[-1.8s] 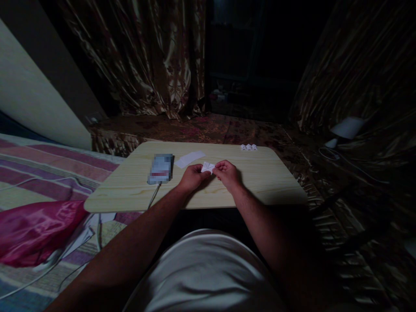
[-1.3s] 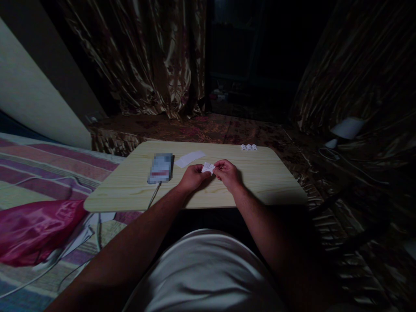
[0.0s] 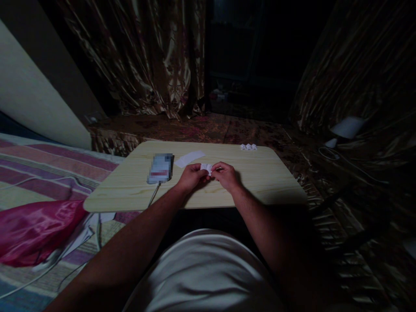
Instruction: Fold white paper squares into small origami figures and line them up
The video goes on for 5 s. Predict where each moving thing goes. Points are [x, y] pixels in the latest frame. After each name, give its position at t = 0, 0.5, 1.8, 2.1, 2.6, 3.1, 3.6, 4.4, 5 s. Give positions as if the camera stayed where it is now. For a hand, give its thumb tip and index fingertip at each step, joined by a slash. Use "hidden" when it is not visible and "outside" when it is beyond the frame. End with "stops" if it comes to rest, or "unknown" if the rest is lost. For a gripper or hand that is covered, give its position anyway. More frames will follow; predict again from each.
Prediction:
folded white origami paper: [207, 168] [206, 168] [205, 167] [204, 166] [205, 171] [208, 174] [208, 175] stops

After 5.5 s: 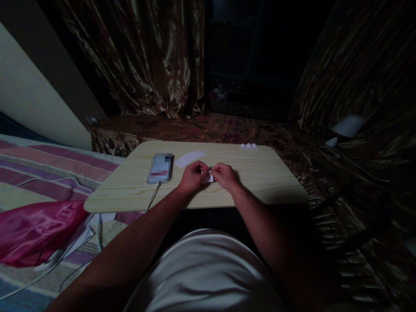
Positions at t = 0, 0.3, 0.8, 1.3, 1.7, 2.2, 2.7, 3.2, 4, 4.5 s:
folded white origami paper: [210, 177] [210, 177] [210, 176] [208, 154] [208, 143] [207, 140] stops
left hand: [210, 172]/[208, 170] [209, 172]/[206, 169] [209, 172]/[207, 167] [209, 152]/[205, 147] [210, 142]/[206, 138] [210, 139]/[207, 137] [211, 138]/[206, 136] [214, 138]/[213, 140] [213, 137]/[213, 140] [210, 137]/[210, 139]
right hand: [213, 172]/[213, 172] [213, 172]/[213, 173] [212, 171]/[212, 172] [212, 151]/[212, 152] [213, 142]/[213, 143] [213, 141]/[213, 142] [213, 140]/[213, 142] [216, 139]/[216, 140] [215, 139]/[215, 140] [212, 141]/[213, 142]

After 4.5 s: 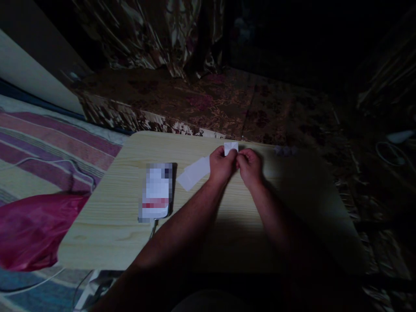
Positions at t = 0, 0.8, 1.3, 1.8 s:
folded white origami paper: [231, 148] [242, 155] stops
left hand: [236, 151]/[236, 152] [244, 162]/[238, 164] stops
right hand: [238, 155]/[238, 156] [245, 161]/[245, 165] stops

